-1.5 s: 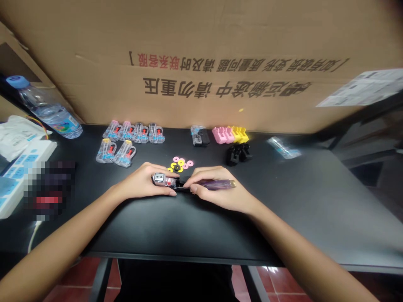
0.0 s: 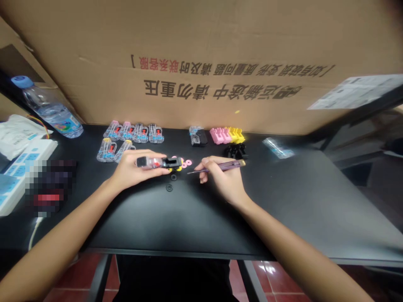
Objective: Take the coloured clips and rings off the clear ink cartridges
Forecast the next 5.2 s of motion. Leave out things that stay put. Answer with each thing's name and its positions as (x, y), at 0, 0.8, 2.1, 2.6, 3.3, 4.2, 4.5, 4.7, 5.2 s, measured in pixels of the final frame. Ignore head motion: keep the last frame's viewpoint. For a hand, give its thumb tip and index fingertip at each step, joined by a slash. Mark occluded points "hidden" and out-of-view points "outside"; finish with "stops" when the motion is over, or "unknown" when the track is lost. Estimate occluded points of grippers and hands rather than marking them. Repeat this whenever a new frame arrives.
purple screwdriver: (220, 167) (216, 171) (207, 184) (230, 151) (200, 143) (196, 189) (198, 178) (194, 192) (202, 187)
clear ink cartridge: (150, 163) (162, 156) (173, 164) (146, 161) hidden hidden (148, 161) (145, 150) (145, 150)
black plastic clip: (171, 163) (178, 162) (184, 178) (220, 154) hidden (227, 151) stops
clear ink cartridge: (195, 135) (195, 135) (195, 135) (195, 135) (192, 133) (175, 183) (179, 168) (172, 180) (175, 173)
black plastic clip: (202, 138) (202, 138) (202, 138) (202, 138) hidden (188, 188) (188, 185) (188, 184) (188, 180)
left hand: (168, 172)/(167, 158) (171, 166)/(169, 152) (171, 172)/(172, 164) (153, 158)/(155, 147) (155, 165)/(157, 165) (157, 160)/(150, 164) (160, 160)/(155, 162) (174, 183)/(174, 167) (167, 176)/(167, 172)
right hand: (201, 159)/(196, 171) (203, 158)/(190, 158) (189, 174)/(191, 184) (226, 151)/(230, 155) (201, 145)/(194, 131) (180, 190)/(186, 187) (184, 176)/(186, 171) (178, 187)/(180, 181) (186, 187)/(186, 180)

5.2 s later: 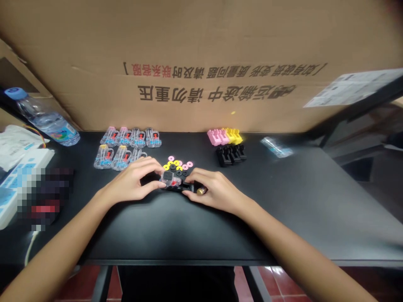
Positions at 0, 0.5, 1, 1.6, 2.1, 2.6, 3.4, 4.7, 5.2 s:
purple screwdriver: (200, 191) (206, 171) (208, 169) (207, 177) (208, 180) (204, 177) (215, 171) (202, 188) (198, 194)
clear ink cartridge: (171, 179) (163, 184) (165, 184) (164, 185) (163, 181) (164, 182) (158, 155) (172, 171) (174, 177)
black plastic clip: (186, 185) (183, 188) (183, 189) (183, 189) (180, 185) (180, 184) (173, 166) (178, 186) (180, 192)
left hand: (165, 182)/(164, 178) (177, 195)/(167, 185) (177, 196)/(177, 184) (177, 197)/(180, 183) (175, 191)/(175, 177) (175, 194)/(177, 175) (165, 165)/(160, 158) (172, 177)/(174, 170) (172, 184)/(176, 174)
right hand: (185, 191)/(184, 185) (199, 172)/(190, 170) (195, 166)/(195, 175) (187, 179)/(185, 183) (188, 179)/(186, 185) (186, 177)/(185, 188) (200, 165)/(190, 166) (186, 182)/(183, 180) (187, 183)/(188, 193)

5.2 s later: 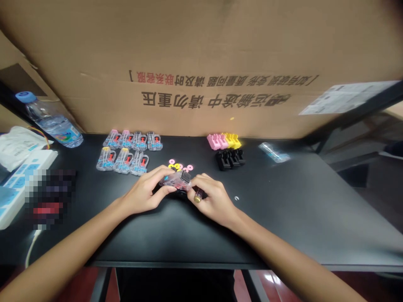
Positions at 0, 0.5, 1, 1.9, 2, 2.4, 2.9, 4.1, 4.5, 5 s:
purple screwdriver: (198, 196) (205, 192) (221, 165) (220, 166) (221, 164) (222, 162) (225, 161) (218, 167) (200, 185) (212, 175)
clear ink cartridge: (176, 180) (165, 166) (155, 164) (153, 168) (153, 168) (155, 168) (157, 168) (152, 166) stops
black plastic clip: (181, 194) (185, 184) (209, 167) (207, 167) (208, 166) (210, 164) (210, 164) (214, 159) stops
left hand: (173, 187)/(177, 176) (165, 172)/(165, 164) (160, 166)/(164, 155) (160, 168)/(165, 158) (160, 167)/(164, 157) (161, 175)/(163, 157) (162, 176)/(162, 158) (158, 177)/(155, 164) (157, 173)/(154, 162) (156, 170)/(155, 145)
right hand: (188, 186)/(189, 195) (192, 179)/(193, 189) (212, 160)/(219, 170) (213, 160)/(217, 171) (214, 160)/(217, 170) (215, 159)/(219, 168) (217, 155)/(218, 162) (212, 162)/(208, 165) (193, 176)/(191, 181) (207, 174)/(210, 182)

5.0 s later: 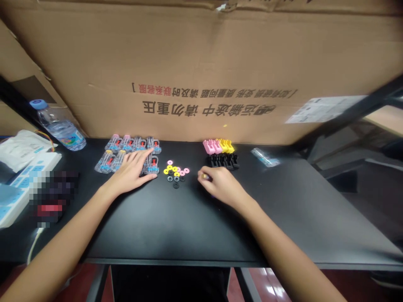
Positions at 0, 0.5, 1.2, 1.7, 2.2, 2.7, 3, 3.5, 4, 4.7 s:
purple screwdriver: (206, 176) (217, 168) (254, 157) (244, 162) stops
black plastic clip: (210, 161) (210, 161) (210, 161) (210, 161) (210, 161) (210, 161) (210, 161) (210, 161) (210, 161) (219, 163)
left hand: (155, 173)/(155, 149) (155, 172)/(156, 151) (155, 174)/(158, 163) (155, 174)/(157, 163) (155, 174)/(157, 163) (161, 177)/(160, 156) (167, 181)/(163, 161) (114, 144)/(140, 132) (163, 174)/(166, 162) (158, 174)/(161, 166)
right hand: (203, 177)/(205, 183) (212, 168)/(219, 176) (245, 154)/(242, 152) (244, 169)/(237, 159) (251, 156)/(244, 149) (184, 182)/(184, 161) (184, 181)/(183, 164) (223, 151)/(198, 146) (188, 174)/(185, 162) (211, 159)/(206, 156)

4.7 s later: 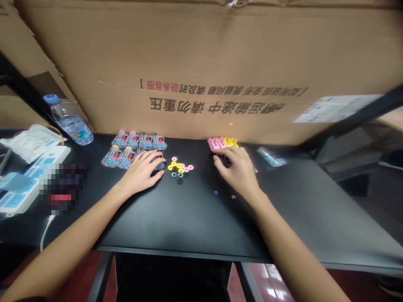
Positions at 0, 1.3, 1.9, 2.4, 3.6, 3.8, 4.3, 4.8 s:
black plastic clip: (224, 160) (165, 165) (172, 173) (175, 179) (177, 182) (177, 182) (178, 182) (172, 178)
left hand: (163, 170)/(166, 162) (168, 173)/(171, 152) (175, 185)/(178, 160) (177, 189)/(182, 166) (177, 194)/(183, 170) (177, 192)/(182, 169) (178, 194)/(183, 171) (172, 188)/(177, 166)
right hand: (215, 157)/(211, 153) (182, 180)/(179, 180) (185, 174)/(182, 176) (183, 176)/(181, 175) (182, 176)/(182, 174) (181, 177)/(182, 176) (181, 177)/(186, 167) (193, 168)/(193, 168)

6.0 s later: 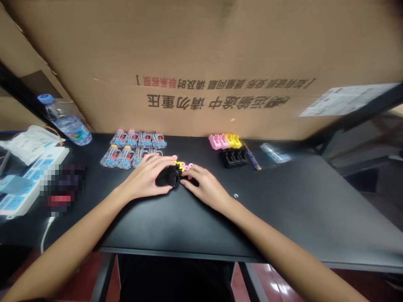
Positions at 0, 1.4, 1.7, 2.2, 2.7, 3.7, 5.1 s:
clear ink cartridge: (156, 154) (156, 154) (156, 154) (156, 154) (156, 154) (156, 162) (170, 169)
black plastic clip: (171, 176) (176, 180) (178, 178) (179, 180) (176, 177) (192, 167) (188, 170)
left hand: (169, 184)/(178, 166) (175, 185)/(183, 170) (178, 185)/(186, 168) (176, 184)/(186, 168) (175, 182)/(178, 172) (163, 169)/(162, 148) (172, 179)/(173, 156)
right hand: (183, 180)/(180, 178) (183, 177)/(184, 170) (184, 177)/(185, 169) (184, 179)/(187, 177) (180, 184)/(178, 171) (188, 172)/(192, 164) (187, 170)/(187, 167)

